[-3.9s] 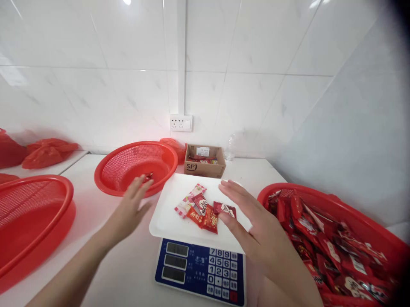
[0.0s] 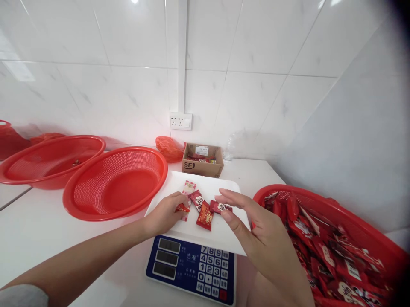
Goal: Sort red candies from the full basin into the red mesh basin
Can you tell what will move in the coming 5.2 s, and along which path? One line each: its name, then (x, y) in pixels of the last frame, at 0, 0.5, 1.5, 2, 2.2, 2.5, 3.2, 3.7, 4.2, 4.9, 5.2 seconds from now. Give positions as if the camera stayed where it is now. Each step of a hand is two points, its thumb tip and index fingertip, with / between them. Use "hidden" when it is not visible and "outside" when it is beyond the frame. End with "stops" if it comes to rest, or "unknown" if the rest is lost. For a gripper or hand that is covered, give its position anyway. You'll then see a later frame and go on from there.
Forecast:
pink and red wrapped candies: (186, 196) (145, 166) (137, 185) stops
bunch of red wrapped candies: (206, 211) (206, 211) (220, 210) (180, 189) (162, 175) (147, 189) stops
red cartoon-printed candy packet: hidden hidden hidden hidden hidden hidden hidden hidden hidden (193, 228) (173, 221)
left hand: (181, 210)/(187, 211) (150, 184)/(152, 183) (225, 217)/(228, 212) (185, 186)/(181, 186) (165, 174)/(160, 178) (150, 188)/(153, 179) (174, 204)/(177, 187) (167, 202)/(171, 183) (155, 185)/(163, 172) (189, 228)/(197, 225) (167, 208)/(174, 212)
right hand: (223, 208)/(215, 192) (220, 207)/(211, 193) (220, 211)/(210, 195) (220, 211)/(210, 194) (220, 211)/(210, 194) (220, 211)/(210, 195) (262, 242)/(254, 227) (294, 274)/(278, 267) unknown

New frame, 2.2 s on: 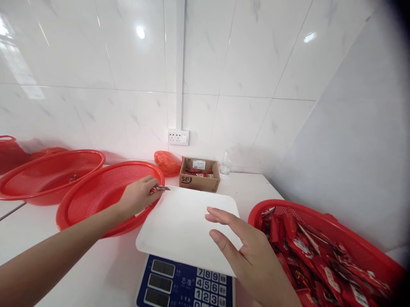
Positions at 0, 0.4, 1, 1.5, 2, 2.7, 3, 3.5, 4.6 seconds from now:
bunch of red wrapped candies: (159, 189) (143, 204) stops
red cartoon-printed candy packet: hidden hidden hidden hidden hidden (186, 246) (166, 239) (176, 251) (159, 250)
left hand: (162, 189)/(156, 193) (146, 203)/(149, 194) (169, 221)/(173, 203) (161, 218)/(166, 199) (151, 200)/(159, 188) (182, 246)/(191, 243) (160, 224)/(167, 229) (162, 237)/(160, 249) (157, 224)/(160, 230)
right hand: (212, 228)/(203, 210) (212, 228)/(204, 211) (257, 262)/(250, 246) (295, 302)/(279, 293) unknown

